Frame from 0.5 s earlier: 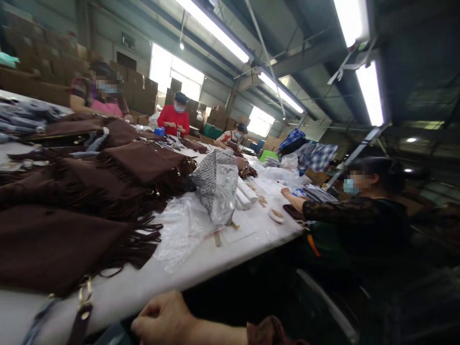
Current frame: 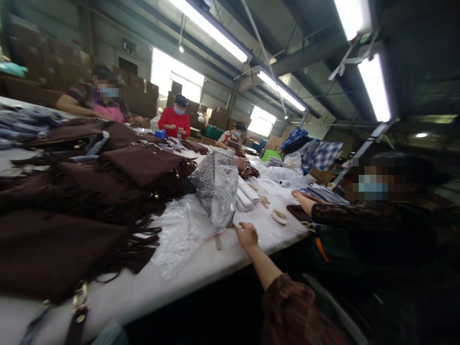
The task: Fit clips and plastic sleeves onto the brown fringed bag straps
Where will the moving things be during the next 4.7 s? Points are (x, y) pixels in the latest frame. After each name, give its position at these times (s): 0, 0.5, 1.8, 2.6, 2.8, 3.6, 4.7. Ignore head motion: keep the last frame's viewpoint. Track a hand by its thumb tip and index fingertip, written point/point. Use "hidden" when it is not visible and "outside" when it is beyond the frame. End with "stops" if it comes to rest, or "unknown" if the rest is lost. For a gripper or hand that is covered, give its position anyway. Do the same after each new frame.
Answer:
right hand: (239, 227)/(239, 225) (237, 229)/(238, 227) outside outside outside outside outside

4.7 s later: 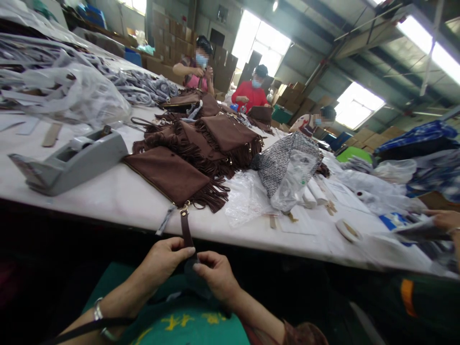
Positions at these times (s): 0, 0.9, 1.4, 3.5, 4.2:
clear plastic sleeve: (191, 268) (187, 270) (191, 277) (177, 262) (187, 250)
left hand: (197, 249)/(193, 253) (193, 253)/(189, 257) (192, 256)/(187, 264) (183, 226)/(177, 235) (184, 223)/(185, 230)
right hand: (192, 267)/(191, 260) (190, 274)/(188, 260) (189, 259)/(189, 254) (186, 234)/(186, 246) (183, 232)/(189, 239)

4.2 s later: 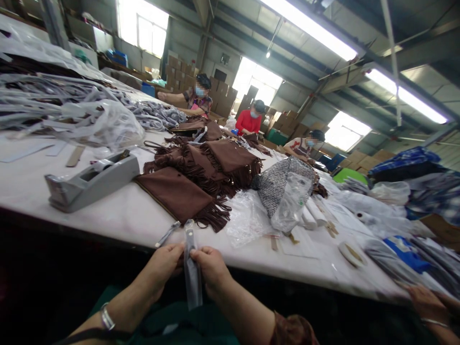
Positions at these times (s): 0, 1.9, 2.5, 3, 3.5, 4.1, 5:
brown fringed bag with wrist strap: (179, 195) hidden (177, 202) (177, 201) (177, 203) (180, 204) (181, 206)
clear plastic sleeve: (192, 270) hidden (170, 256) (165, 256) (168, 258) (149, 299) (155, 292)
right hand: (190, 251)/(194, 259) (192, 276)/(189, 281) (177, 257)/(180, 255) (173, 255)/(172, 256) (175, 257)/(172, 253) (176, 259)/(173, 256) (171, 254)/(174, 260)

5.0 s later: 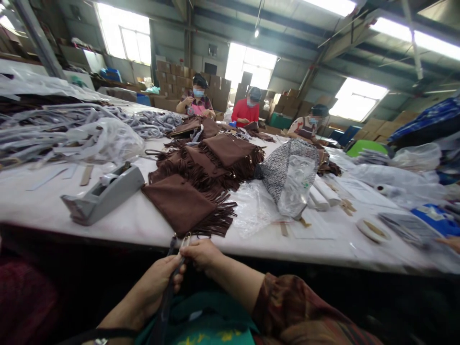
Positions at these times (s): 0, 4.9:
clear plastic sleeve: (170, 286) (186, 253)
right hand: (181, 251)/(184, 256) (255, 234)/(255, 238)

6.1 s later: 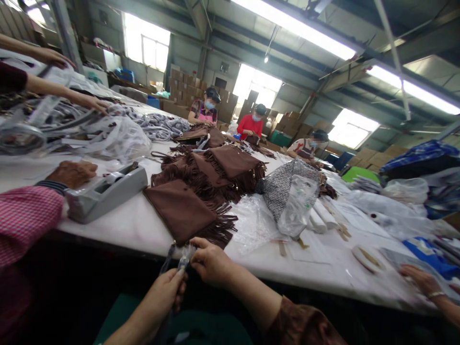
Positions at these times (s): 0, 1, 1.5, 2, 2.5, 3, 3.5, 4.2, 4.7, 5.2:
clear plastic sleeve: (181, 268) (179, 263) (180, 257) (182, 257) (182, 257) (175, 278) (164, 310) (187, 288) (181, 300) (191, 285)
left hand: (188, 265)/(187, 279) (187, 264)/(184, 275) (181, 268)/(186, 274) (182, 270)/(187, 271) (181, 270)/(182, 278) (185, 268)/(182, 276) (183, 275)/(185, 282) (196, 271)/(191, 296) (197, 276)/(197, 290) (199, 261)/(196, 271)
right hand: (194, 266)/(189, 267) (185, 267)/(182, 271) (181, 265)/(180, 274) (181, 264)/(185, 273) (183, 264)/(185, 273) (189, 271)/(181, 276) (183, 273)/(182, 276) (195, 269)/(183, 274) (193, 265)/(179, 272) (190, 270)/(187, 281)

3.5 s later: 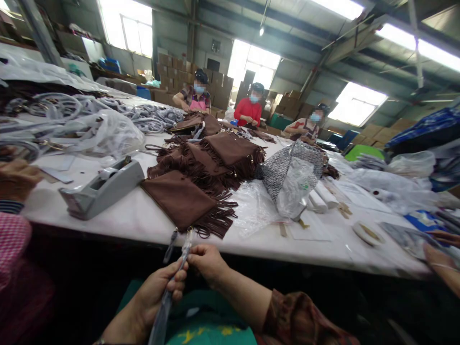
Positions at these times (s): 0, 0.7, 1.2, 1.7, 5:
clear plastic sleeve: (170, 291) (189, 272) (185, 282) (194, 269) hidden
left hand: (186, 260)/(188, 266) (197, 256)/(194, 278) (198, 261)/(200, 272) (200, 247)/(198, 256) unknown
right hand: (185, 259)/(185, 261) (196, 254)/(185, 259) (194, 251)/(182, 258) (191, 256)/(191, 266) (243, 226)/(243, 211)

